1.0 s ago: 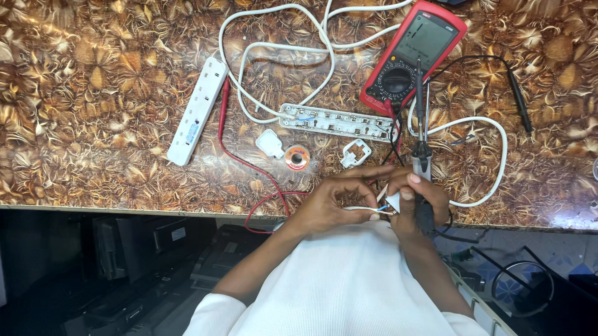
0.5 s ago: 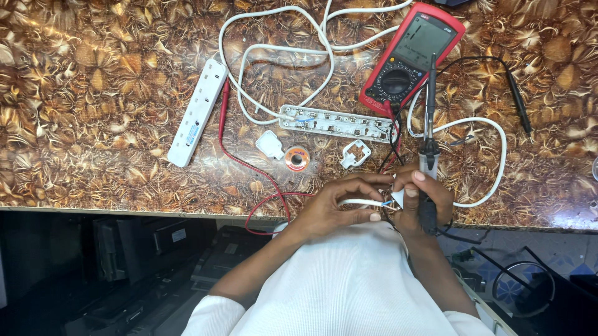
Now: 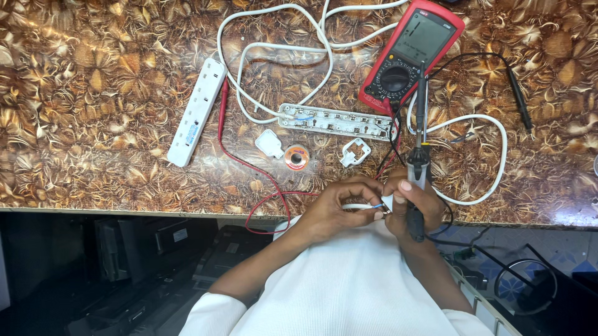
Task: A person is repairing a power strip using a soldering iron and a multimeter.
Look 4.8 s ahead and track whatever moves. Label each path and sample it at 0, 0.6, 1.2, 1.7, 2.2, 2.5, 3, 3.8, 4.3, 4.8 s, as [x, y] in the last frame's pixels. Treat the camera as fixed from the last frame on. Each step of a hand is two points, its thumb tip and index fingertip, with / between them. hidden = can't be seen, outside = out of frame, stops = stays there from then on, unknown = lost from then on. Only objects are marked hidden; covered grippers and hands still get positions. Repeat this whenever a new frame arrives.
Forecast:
soldering iron: [419, 163] [421, 162] [426, 160] [506, 139] outside outside outside hidden hidden hidden
white plug with cable: [388, 203] [386, 201] [393, 203] [449, 164] [485, 137] [456, 124] [415, 132] [477, 142] [463, 189] [445, 190]
left hand: [381, 218]/[382, 207] [381, 216]/[381, 205] [377, 207]/[379, 203] [365, 184]/[366, 178] [346, 171]/[351, 162] [345, 170]/[341, 168] [340, 179]/[333, 178] [346, 187]/[351, 180] [383, 192]/[395, 181] [349, 164]/[352, 150]
right hand: [400, 194]/[398, 182] [404, 193]/[404, 179] [407, 191]/[408, 178] [501, 159]/[518, 140] outside outside outside outside [375, 187]/[364, 168] [421, 189]/[395, 186]

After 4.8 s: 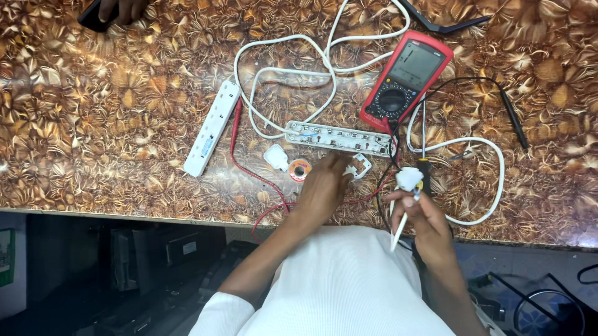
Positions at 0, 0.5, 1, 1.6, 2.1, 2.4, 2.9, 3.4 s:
white plug with cable: [409, 179] [385, 205] [353, 233] [284, 237] [227, 261] outside stops
black mobile phone: [98, 15] [98, 15] [98, 15] [98, 15] [98, 15] [98, 15] [98, 15] [157, 63]
left hand: [349, 174]/[352, 161] [357, 182]/[352, 160] [347, 187]/[335, 170] [174, 163]/[198, 168] [185, 158]/[181, 172] [189, 165]/[198, 162] [174, 168]/[184, 167] [174, 171]/[183, 169]
right hand: [414, 197]/[391, 194] [381, 199]/[384, 213] [359, 208]/[376, 222] [332, 228]/[336, 222] [324, 238]/[326, 258] [242, 168]/[235, 157] [225, 55]/[223, 60] [179, 62]/[191, 60]

